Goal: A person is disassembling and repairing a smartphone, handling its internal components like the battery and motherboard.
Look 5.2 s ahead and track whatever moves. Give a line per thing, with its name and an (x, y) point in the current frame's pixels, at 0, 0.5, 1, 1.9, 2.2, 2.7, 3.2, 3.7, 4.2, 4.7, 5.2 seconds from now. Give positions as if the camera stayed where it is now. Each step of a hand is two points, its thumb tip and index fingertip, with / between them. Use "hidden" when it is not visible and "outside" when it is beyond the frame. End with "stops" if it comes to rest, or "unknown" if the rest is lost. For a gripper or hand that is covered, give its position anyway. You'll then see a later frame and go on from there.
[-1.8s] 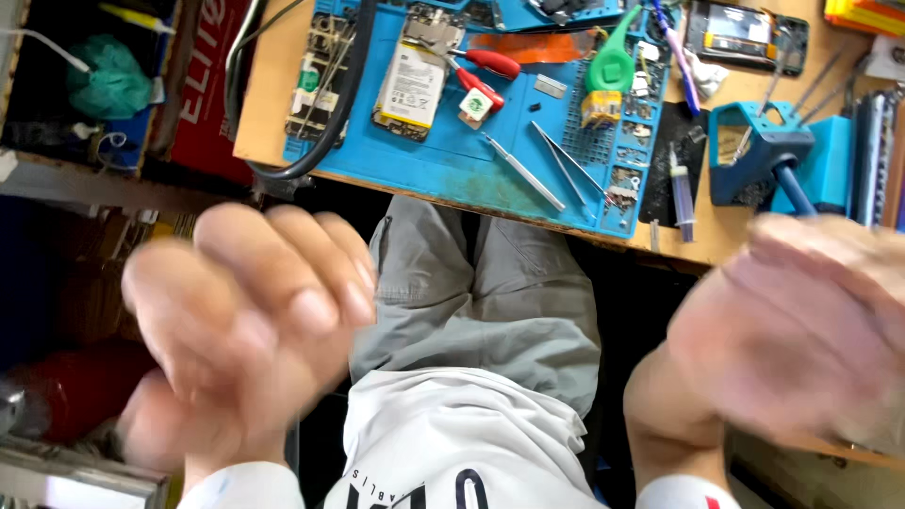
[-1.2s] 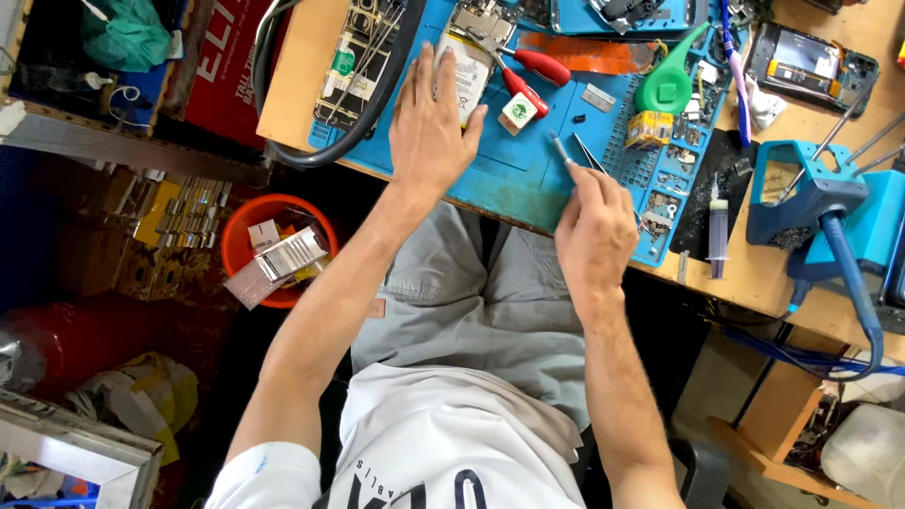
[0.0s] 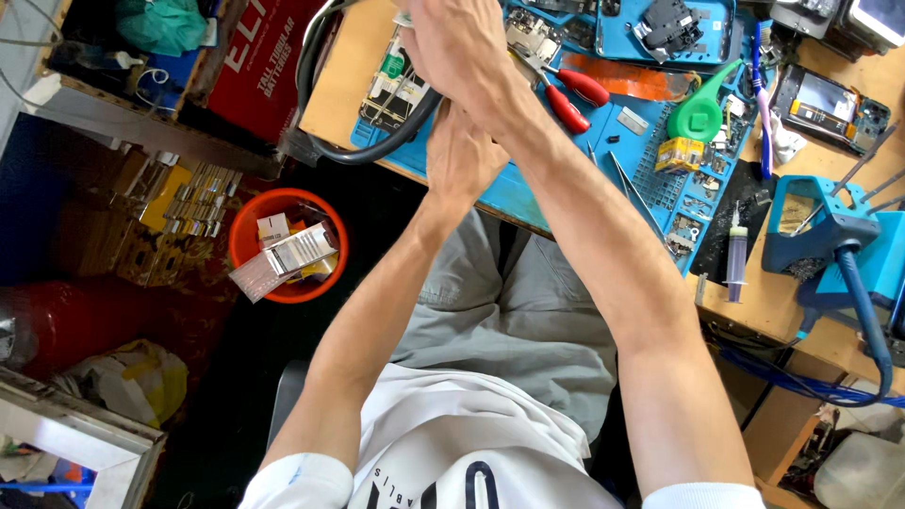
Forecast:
opened smartphone with white battery: (520, 49) (514, 74) (511, 73) (497, 95) (497, 95) (497, 95) (497, 95) (519, 72) (535, 143) (526, 151) (525, 152)
red-handled cutting pliers: (563, 88) (563, 88) (563, 88) (301, 265) (52, 373) (40, 502) hidden hidden hidden hidden hidden
small white container with green logo: (404, 17) (572, 19) (563, 16) hidden hidden (560, 12) stops
left hand: (504, 131)/(486, 80) (520, 118)/(492, 70) (522, 120)/(494, 72) (335, 265)/(338, 234) (82, 384)/(77, 365) (43, 487)/(34, 508) (232, 252)/(216, 234) (536, 104)/(509, 52) (531, 174)/(526, 111) (528, 187)/(518, 128) (528, 184)/(520, 129)
right hand: (409, 23)/(408, 2) (577, 8)/outside (551, 34)/(579, 6) (547, 228)/(542, 213) (579, 240)/(552, 215) (593, 241)/(569, 211) (573, 252)/(552, 240) (577, 289)/(559, 274) (596, 228)/(590, 214) (566, 147)/(554, 146) (557, 144)/(548, 147)

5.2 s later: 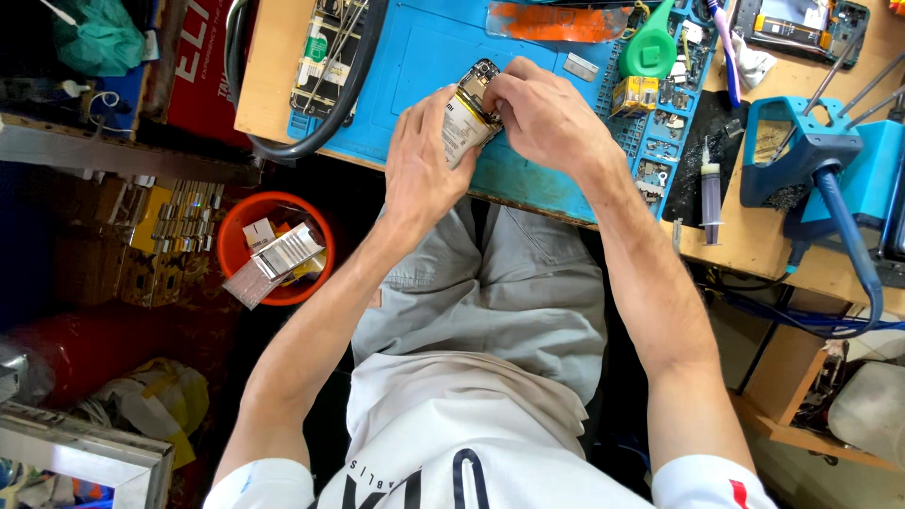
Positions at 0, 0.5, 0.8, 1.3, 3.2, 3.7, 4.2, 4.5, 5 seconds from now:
opened smartphone with white battery: (468, 116) (469, 117) (469, 118) (472, 119) (439, 139) (439, 139) (451, 133) (469, 156) (477, 272)
right hand: (498, 101)/(490, 106) (499, 102)/(489, 111) (499, 103)/(489, 107) (501, 109)/(488, 111) (526, 231)/(533, 223) (501, 231)/(504, 225) (426, 191)/(413, 198) (453, 225)/(443, 233) (503, 334)/(495, 330)

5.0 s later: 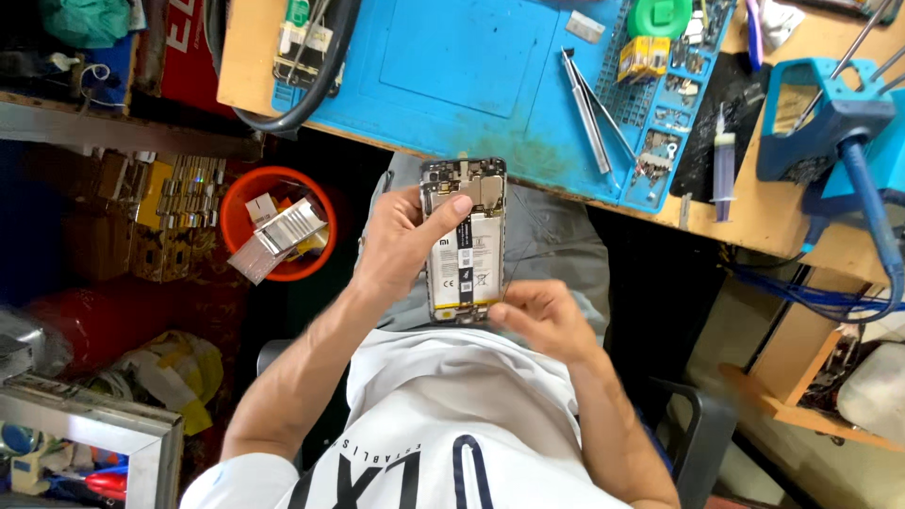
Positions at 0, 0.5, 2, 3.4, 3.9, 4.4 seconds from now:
opened smartphone with white battery: (464, 240) (431, 227) (452, 264) (453, 253) (446, 250) (434, 242)
left hand: (473, 198)/(468, 203) (436, 180)/(435, 188) (460, 244)/(460, 234) (465, 250)/(458, 216) (461, 242)/(452, 209) (456, 248)/(439, 209)
right hand: (494, 304)/(487, 301) (502, 293)/(494, 244) (489, 242)/(487, 215) (469, 230)/(475, 208) (463, 221)/(466, 196) (474, 248)/(477, 197)

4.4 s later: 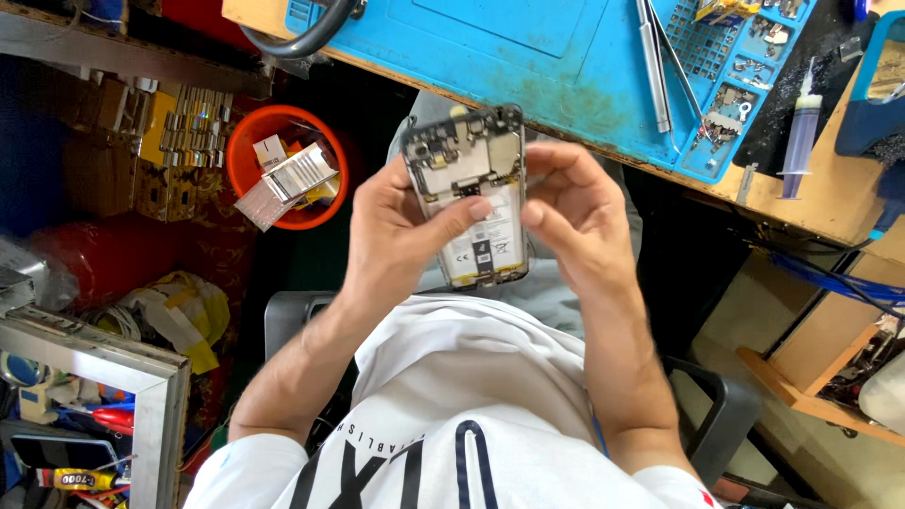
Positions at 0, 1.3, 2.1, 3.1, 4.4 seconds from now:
opened smartphone with white battery: (471, 198) (472, 216) (476, 245) (474, 246) (479, 261)
left hand: (497, 207)/(480, 159) (501, 234)/(486, 203) (502, 255)/(492, 228) (503, 258)/(496, 226) (497, 265)/(496, 242)
right hand: (516, 208)/(522, 148) (495, 249)/(505, 224) (506, 246)/(512, 224) (508, 256)/(516, 229) (510, 265)/(508, 237)

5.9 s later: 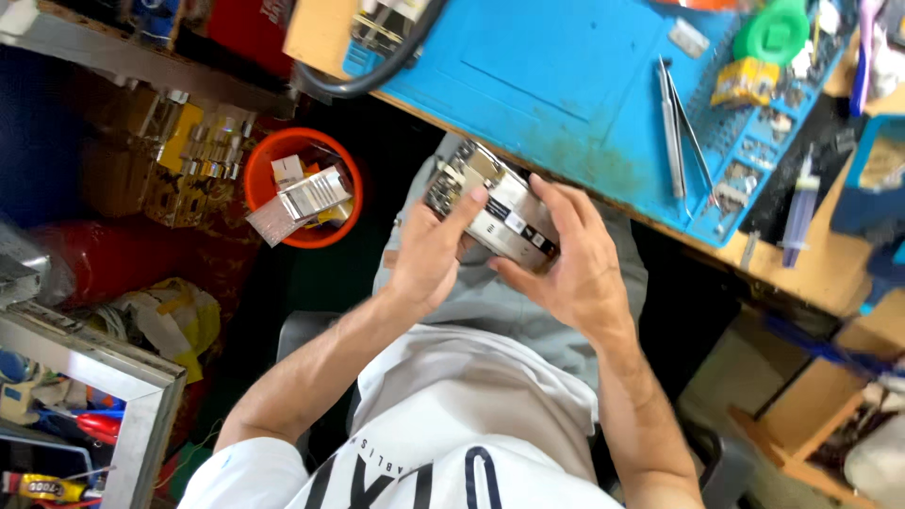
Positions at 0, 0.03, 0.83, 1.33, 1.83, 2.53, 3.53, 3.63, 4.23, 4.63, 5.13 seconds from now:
opened smartphone with white battery: (495, 206) (495, 207) (550, 95) (542, 88) (555, 94) (555, 94) (560, 114) (549, 118) (540, 119) (540, 119) (532, 116)
white charging cable: hidden hidden hidden hidden (373, 204) (478, 272) (493, 234) (490, 233) (496, 217) (485, 185) (471, 184)
left hand: (485, 182)/(480, 171) (484, 181)/(478, 168) (435, 120)/(434, 122) (446, 145)/(437, 151) (383, 218)/(376, 223) (461, 239)/(475, 210) (530, 159)/(619, 121) (522, 156)/(605, 134) (542, 229)/(554, 209) (539, 216)/(535, 197) (577, 186)/(569, 191)
right hand: (496, 262)/(537, 178) (496, 259)/(532, 174) (534, 136)/(575, 50) (529, 119)/(563, 41) (427, 277)/(424, 216) (557, 288)/(536, 273) (578, 228)/(559, 227) (577, 227)/(558, 230) (587, 212)/(569, 216) (566, 219)/(561, 211) (572, 216)/(564, 216)

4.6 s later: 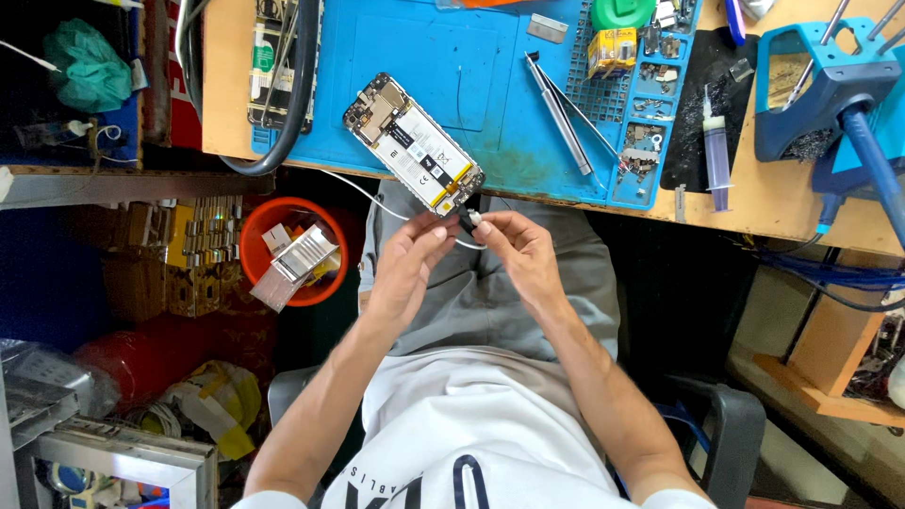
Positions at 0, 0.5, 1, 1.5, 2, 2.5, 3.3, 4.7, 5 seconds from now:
white charging cable: (396, 213) (382, 216) (378, 221) (374, 225) (302, 234) (308, 212) hidden hidden hidden
dark braided charging cable: hidden hidden hidden hidden outside (139, 48) (165, 254) (204, 292) (209, 245)
left hand: (447, 229)/(446, 211) (466, 194)/(471, 198) (464, 192)/(470, 198) (435, 211)/(457, 226) (204, 145)/(210, 147) (158, 86)/(168, 117) (62, 126)/(107, 121) (311, 399)/(337, 402) (338, 352)/(363, 349)
right hand: (480, 223)/(477, 217) (486, 218)/(481, 220) (475, 216)/(472, 221) (465, 244)/(464, 235) (334, 299)/(326, 295) (325, 271)/(319, 268) (336, 338)/(299, 311) (443, 216)/(444, 208) (455, 251)/(448, 229)

